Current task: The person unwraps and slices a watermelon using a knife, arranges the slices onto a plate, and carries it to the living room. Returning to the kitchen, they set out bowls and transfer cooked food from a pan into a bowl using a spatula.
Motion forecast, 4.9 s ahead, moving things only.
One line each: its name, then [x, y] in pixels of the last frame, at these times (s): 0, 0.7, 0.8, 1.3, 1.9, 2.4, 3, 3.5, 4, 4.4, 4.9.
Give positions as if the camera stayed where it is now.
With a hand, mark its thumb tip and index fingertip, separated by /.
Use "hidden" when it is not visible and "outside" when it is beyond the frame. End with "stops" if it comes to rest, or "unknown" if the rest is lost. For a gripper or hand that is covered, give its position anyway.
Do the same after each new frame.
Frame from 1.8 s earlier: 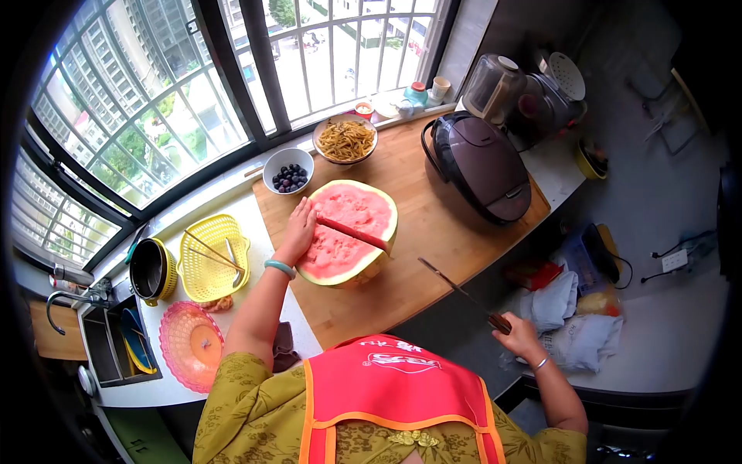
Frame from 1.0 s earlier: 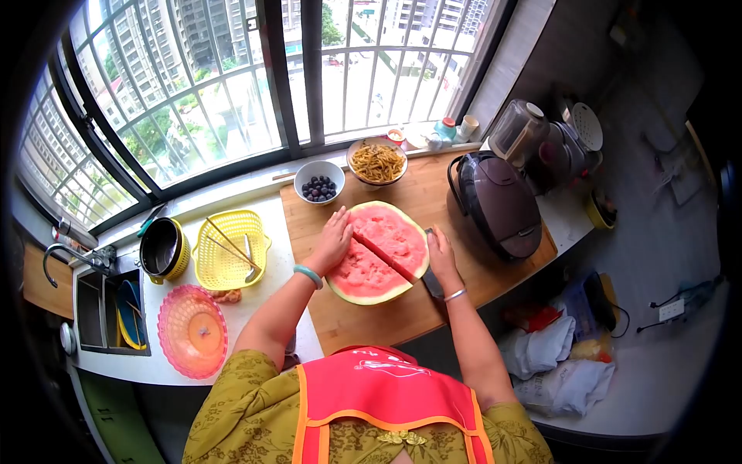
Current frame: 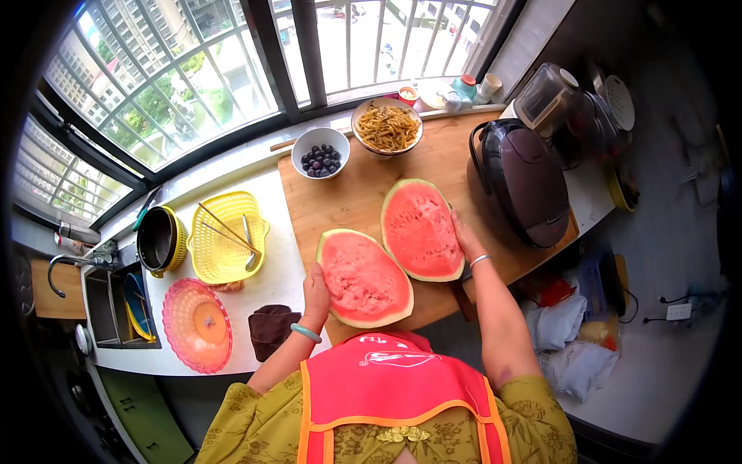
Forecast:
cleaver with wooden handle: [461, 295] [461, 295] [461, 295] [461, 295] [461, 295] [469, 267] [500, 291] [494, 257] [487, 284] [485, 262] [515, 274]
watermelon quarter: [364, 278] [346, 290] [346, 291] [320, 246] [319, 233] stops
watermelon quarter: [421, 230] [422, 234] [422, 234] [422, 234] [422, 234] [422, 234] [418, 247] [407, 260] [393, 275] [398, 274] [414, 266]
left hand: [318, 265]/[330, 264] [296, 300]/[317, 294] [299, 301]/[319, 295] [274, 252]/[294, 248] [281, 284]/[294, 281] [399, 260]/[411, 258] [402, 273]/[405, 263] [390, 290]/[390, 275] [388, 312]/[386, 304] [373, 297]/[363, 282] [390, 275]/[378, 257]
right hand: [453, 210]/[441, 219] [418, 297]/[402, 299] [395, 304]/[382, 301] [349, 270]/[340, 263] [417, 303]/[418, 296] [463, 297]/[473, 282] [503, 326]/[508, 312] [486, 275]/[487, 271] [487, 303]/[486, 298] [481, 268]/[481, 264] [505, 298]/[508, 289]

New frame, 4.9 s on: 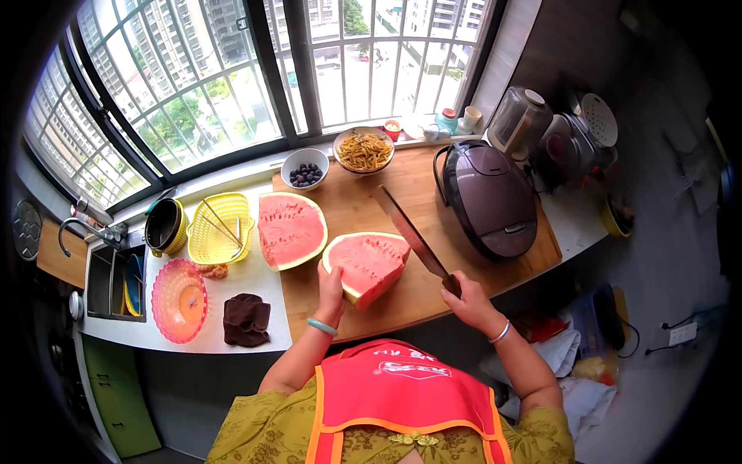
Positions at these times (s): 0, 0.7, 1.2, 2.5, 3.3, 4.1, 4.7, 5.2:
cleaver with wooden handle: [415, 240] [395, 237] [391, 230] [386, 230] [388, 234] [378, 241] [380, 245] [369, 259]
watermelon quarter: [366, 264] [371, 251] [370, 247] [363, 249] [365, 264] [360, 259] [358, 269] [357, 270]
left hand: [340, 266]/[333, 252] [349, 239]/[333, 229] [345, 236]/[335, 226] [342, 246]/[336, 233] [341, 267]/[331, 257] [345, 260]/[335, 252] [337, 270]/[331, 263] [340, 269]/[333, 261]
right hand: [442, 293]/[449, 286] [421, 280]/[431, 275] [419, 275]/[422, 272] [414, 282]/[420, 282] [418, 293]/[424, 291] [412, 293]/[413, 293] [407, 292]/[411, 290] [396, 315]/[404, 314]

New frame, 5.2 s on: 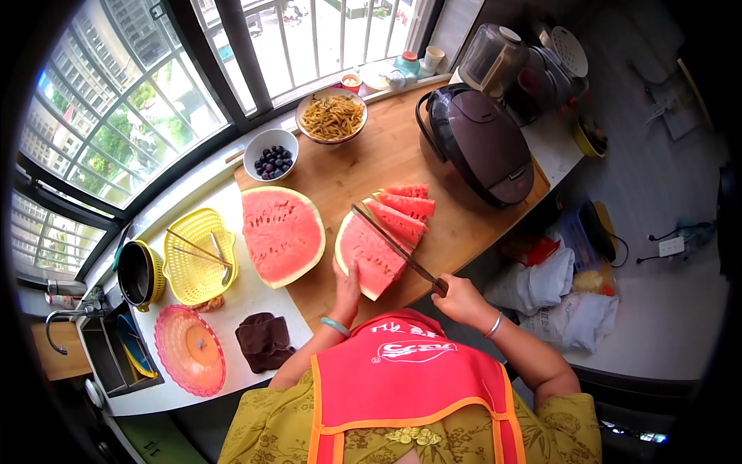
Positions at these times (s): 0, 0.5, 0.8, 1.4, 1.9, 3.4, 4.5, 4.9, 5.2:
cleaver with wooden handle: [397, 248] [384, 235] [383, 228] [383, 239] [387, 237] [386, 239] [386, 271] [380, 265] [375, 257]
watermelon quarter: [370, 254] [367, 249] [371, 249] [373, 258] [374, 260] [378, 261] [373, 270] stops
left hand: [353, 260]/[338, 251] [351, 254]/[339, 250] [358, 256]/[340, 248] [356, 261]/[347, 256] [356, 264]/[349, 258] [365, 263]/[355, 258] [356, 268]/[351, 265] stops
right hand: [435, 295]/[439, 290] [432, 277]/[431, 275] [424, 269]/[422, 269] [426, 277]/[423, 278] [431, 275]/[429, 275] [428, 280]/[425, 281] [434, 320]/[436, 312] [421, 311]/[427, 306] [422, 303]/[424, 300]

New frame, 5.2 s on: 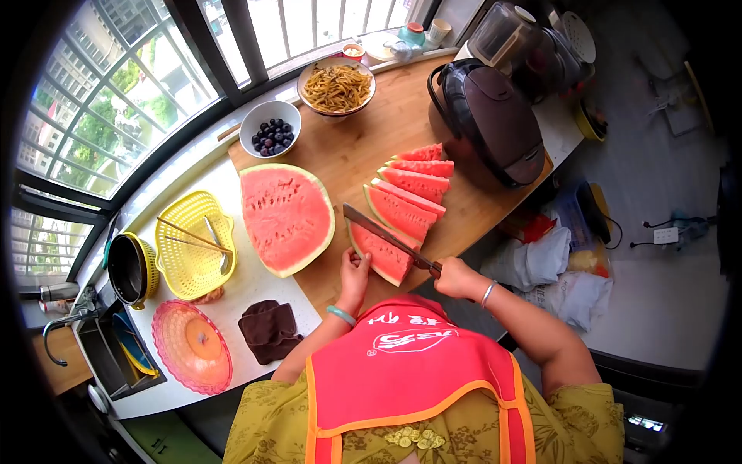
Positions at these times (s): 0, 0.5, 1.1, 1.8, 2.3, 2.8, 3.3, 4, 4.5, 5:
cleaver with wooden handle: [390, 238] [392, 248] [397, 250] [413, 242] [340, 291] [290, 323] [280, 295] [273, 290] stops
watermelon quarter: [380, 248] [393, 258] hidden hidden hidden hidden hidden hidden hidden hidden
dark brown cloth: [269, 331] [269, 331] [269, 331] [269, 331] [269, 331] [265, 325] [256, 342] [256, 330] stops
watermelon slice: hidden hidden [382, 267] [382, 267] [382, 267] [382, 267] [382, 267] [381, 267] [236, 337] [191, 336]
left hand: [368, 255]/[359, 248] [371, 248]/[358, 220] [377, 243]/[368, 217] [349, 315]/[335, 304] [292, 340]/[262, 332] [271, 348]/[262, 341] [295, 338]/[276, 324] [356, 252]/[344, 242] [203, 342]/[194, 333] [173, 331]/[176, 330]
right hand: [439, 285]/[440, 282] [434, 275]/[431, 268] [432, 269]/[429, 265] [463, 289]/[467, 281] [399, 342]/[404, 339] [345, 357]/[344, 343] [329, 322]/[327, 310] [396, 290]/[407, 263] [272, 343]/[258, 313] [208, 343]/[202, 328]

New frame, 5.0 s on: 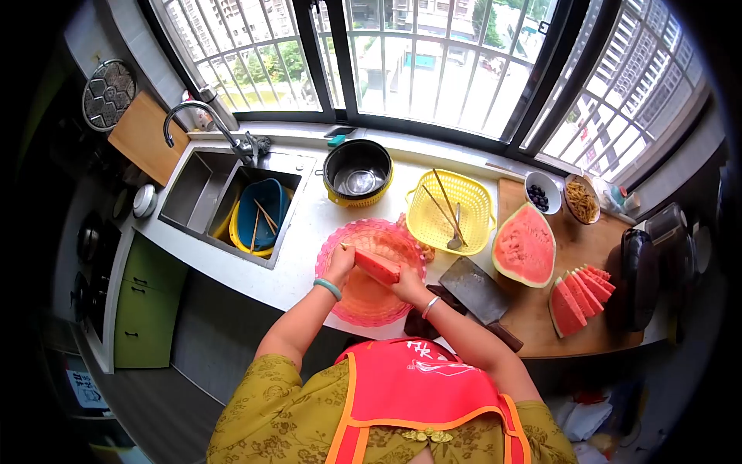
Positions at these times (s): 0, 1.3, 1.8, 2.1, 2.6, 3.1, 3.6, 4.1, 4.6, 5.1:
watermelon slice: [374, 264] [365, 284] stops
watermelon slice: [565, 310] [565, 310] [562, 317] [561, 329] [417, 263] [378, 271] [373, 275] stops
watermelon slice: [572, 303] [572, 303] [572, 303] [572, 303] [572, 303] [572, 303] [572, 303] [553, 315] [541, 317] [389, 263]
left hand: [353, 246]/[355, 248] [551, 308]/[553, 277] [555, 303]/[558, 286] [553, 317]/[553, 296] [393, 241]/[395, 231] [355, 252]/[356, 240] [520, 316]/[524, 297] [546, 305]/[543, 292] [523, 304]/[523, 286] [361, 249]/[366, 242]
right hand: [392, 282]/[397, 268] [563, 336]/[578, 331] [560, 334]/[582, 324] [557, 346]/[574, 332] [440, 293]/[448, 276] [404, 292]/[406, 278] [561, 335]/[563, 335] [553, 335]/[557, 337] [545, 340]/[557, 325] [414, 286]/[418, 267]

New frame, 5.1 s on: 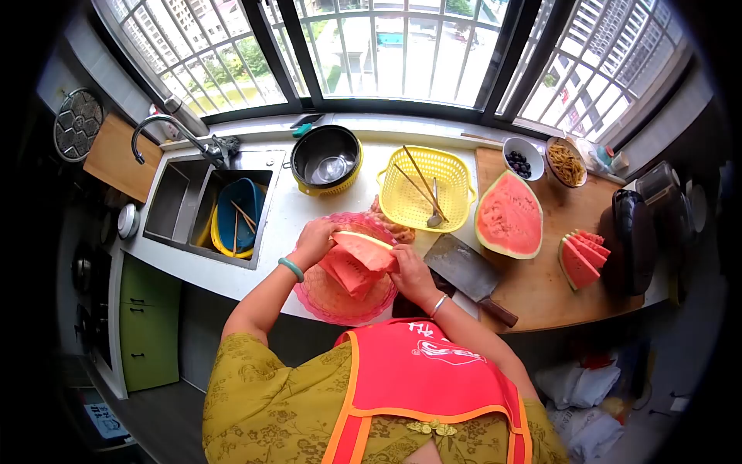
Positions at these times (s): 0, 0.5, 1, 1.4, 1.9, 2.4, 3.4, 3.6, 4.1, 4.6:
watermelon slice: [365, 249] [354, 259] [354, 259] [354, 259] [354, 259] [354, 259] [357, 260] [358, 260] [352, 265] [337, 282]
pair of watermelon slices: [581, 260] [581, 260] [581, 260] [580, 260] [572, 276] [534, 280] [365, 233] [364, 233] [369, 236] [360, 255]
left hand: [335, 239]/[340, 231] [349, 232]/[357, 225] [573, 271]/[566, 245] [573, 231]/[568, 235] [561, 249]/[557, 251] [510, 256]/[504, 249] [307, 250]/[315, 244] [313, 248]/[319, 244] [340, 239]/[347, 227] [335, 254]/[334, 259]
right hand: [393, 271]/[394, 252] [448, 280]/[452, 265] [574, 290]/[593, 284] [576, 280]/[596, 269] [570, 297]/[588, 279] [535, 311]/[556, 276] [385, 256]/[397, 224] [381, 256]/[394, 225] [381, 265]/[400, 234] [378, 280]/[380, 244]

